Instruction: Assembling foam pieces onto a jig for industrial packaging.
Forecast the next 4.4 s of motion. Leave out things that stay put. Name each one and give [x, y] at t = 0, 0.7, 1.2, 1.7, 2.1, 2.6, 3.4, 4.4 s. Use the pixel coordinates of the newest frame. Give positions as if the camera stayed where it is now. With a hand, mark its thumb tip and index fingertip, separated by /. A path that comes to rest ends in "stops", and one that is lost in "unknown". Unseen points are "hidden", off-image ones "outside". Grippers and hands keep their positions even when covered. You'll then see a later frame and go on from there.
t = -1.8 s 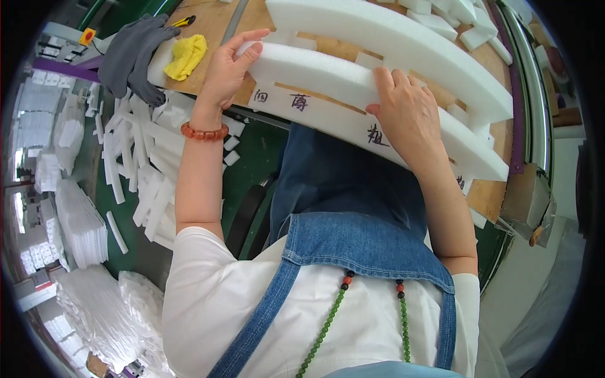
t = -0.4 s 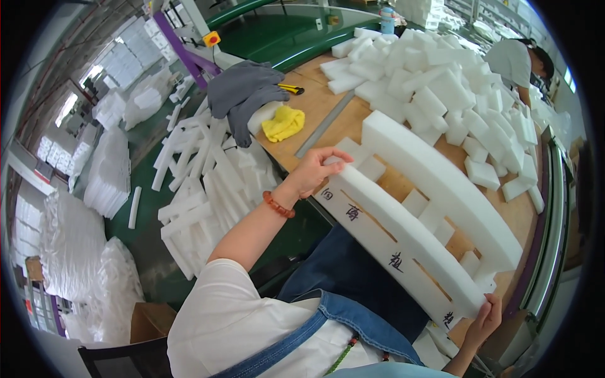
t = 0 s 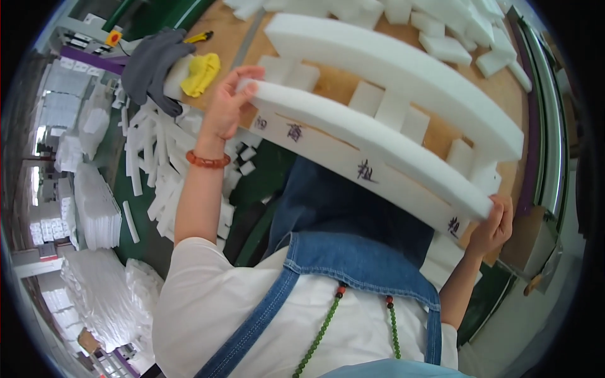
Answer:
thin long white foam strip: [376, 137] [382, 136] [387, 131] [388, 133] [389, 131] [390, 133] [384, 135] [384, 148]
left hand: [256, 87]/[259, 73] [244, 85]/[250, 74] [243, 77]/[248, 70] [244, 75]/[252, 62] [247, 74]/[256, 60] [254, 77]/[259, 62] [329, 90]/[326, 73] [369, 215]/[385, 214]
right hand: [499, 204]/[489, 201] [500, 199]/[490, 190] [502, 201]/[487, 188] [498, 214]/[493, 205] [498, 215]/[490, 207] [502, 214]/[496, 205] [478, 187]/[481, 176] [382, 198]/[367, 174]

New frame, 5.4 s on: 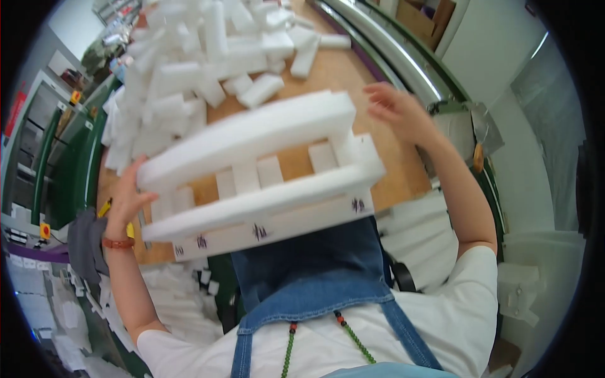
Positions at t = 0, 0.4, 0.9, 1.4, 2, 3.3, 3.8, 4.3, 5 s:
thick long white foam bar: [248, 135] [285, 72] [471, 68] [421, 70] [336, 68] [409, 64] [366, 67] [298, 69] [233, 91]
left hand: [152, 197]/[147, 161] [169, 138]/[166, 108] [436, 61]/[431, 43] [383, 69]/[384, 52] [237, 104]/[239, 79] [393, 69]/[388, 54] [296, 87]/[296, 68] [192, 108]/[194, 80] [130, 132]/[137, 137]
right hand: [373, 109]/[367, 94] [394, 47]/[390, 35] [511, 66]/[514, 68] [486, 66]/[493, 70] [424, 51]/[435, 56] [471, 59]/[471, 59] [446, 52]/[451, 53] [406, 49]/[413, 49] [344, 32]/[347, 39]

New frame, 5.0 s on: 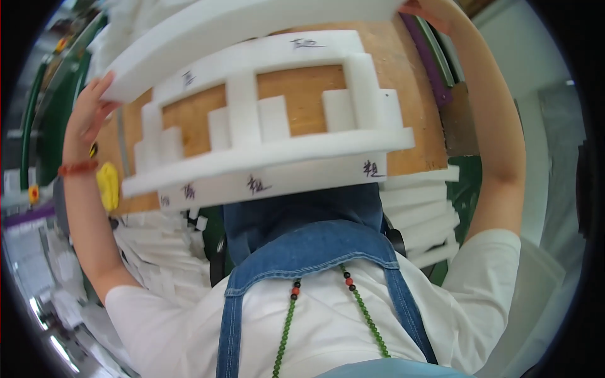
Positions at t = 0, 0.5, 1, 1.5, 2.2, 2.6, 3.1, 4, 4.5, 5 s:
thick long white foam bar: [236, 19] [261, 58] [266, 80] [269, 80] [253, 81] [236, 84] [236, 86] [230, 90] [231, 93] [236, 89]
left hand: [108, 74]/[117, 78] [112, 109]/[115, 102] [120, 124]/[123, 119] [121, 121]/[125, 120] [130, 127]/[133, 118] [132, 130]/[129, 122] [137, 128]/[134, 119] [141, 126]/[138, 118] [144, 125]/[140, 117] [140, 128]/[140, 117]
right hand: outside [397, 52]/[404, 50] [376, 68]/[394, 67] [374, 67]/[390, 68] [387, 72]/[388, 70] [390, 73]/[392, 74] [392, 72]/[392, 73] [395, 66]/[397, 71] [398, 65]/[399, 69] [396, 72]/[397, 71]

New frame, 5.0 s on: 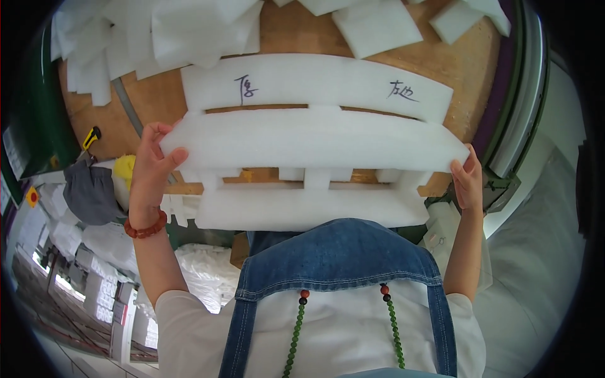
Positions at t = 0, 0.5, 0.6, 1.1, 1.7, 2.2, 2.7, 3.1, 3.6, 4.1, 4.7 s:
thick long white foam bar: [320, 139] [319, 119] [315, 111] [307, 65] [306, 28] [309, 28] [299, 24] [308, 46] [287, 48] stops
left hand: [186, 153]/[174, 127] [188, 141]/[171, 102] [188, 143]/[169, 100] [186, 126]/[167, 88] [171, 111]/[160, 74] [176, 105]/[167, 71] [163, 109]/[151, 76] [375, 141]/[422, 109] [419, 130]/[454, 126] [422, 132]/[456, 135] [423, 134]/[452, 126]
right hand: [452, 162]/[455, 149] [377, 157]/[377, 97] [346, 153]/[330, 93] [336, 155]/[310, 89] [333, 150]/[318, 68] [334, 125]/[324, 62] [439, 129]/[446, 102] [438, 126]/[445, 96] [478, 135]/[446, 103] [440, 110]/[436, 101] [428, 109]/[429, 106]

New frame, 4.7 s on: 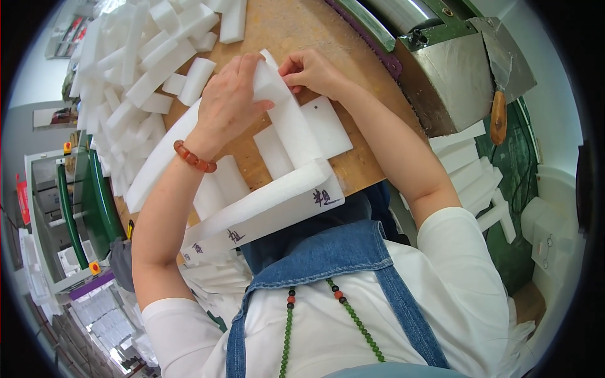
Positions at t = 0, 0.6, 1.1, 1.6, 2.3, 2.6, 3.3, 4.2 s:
thick long white foam bar: [184, 132] [209, 118] stops
left hand: [267, 100]/[260, 64] [290, 51]/[280, 52] [289, 50]/[288, 38] [324, 67]/[330, 61] [196, 88]/[194, 88] [151, 150]/[158, 148] [141, 165]/[148, 161] [143, 164]/[148, 159]
right hand: [287, 82]/[284, 79] [294, 54]/[290, 57] [301, 47]/[296, 36] [315, 59]/[313, 46] [286, 39]/[287, 32] [275, 40]/[285, 49] [379, 189]/[380, 196] [364, 130]/[337, 127]

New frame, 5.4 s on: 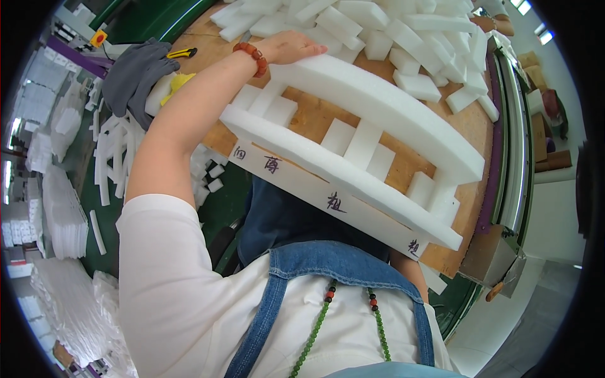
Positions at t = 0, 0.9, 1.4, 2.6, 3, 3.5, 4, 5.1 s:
thick long white foam bar: [382, 102] [382, 102] [382, 102] [393, 111] [420, 122] [460, 159] stops
left hand: [323, 49]/[313, 50] [319, 48]/[309, 49] [392, 79]/[382, 79] [404, 116]/[383, 98] [393, 108]/[383, 95] [479, 165]/[472, 153] [468, 174]/[465, 155] [472, 177]/[467, 160]
right hand: [409, 216]/[397, 206] [435, 214]/[417, 189] [450, 280]/[446, 270] [470, 164]/[470, 157] [465, 157]/[456, 150] [461, 169]/[456, 163] [458, 173]/[457, 168] [456, 176]/[454, 172]

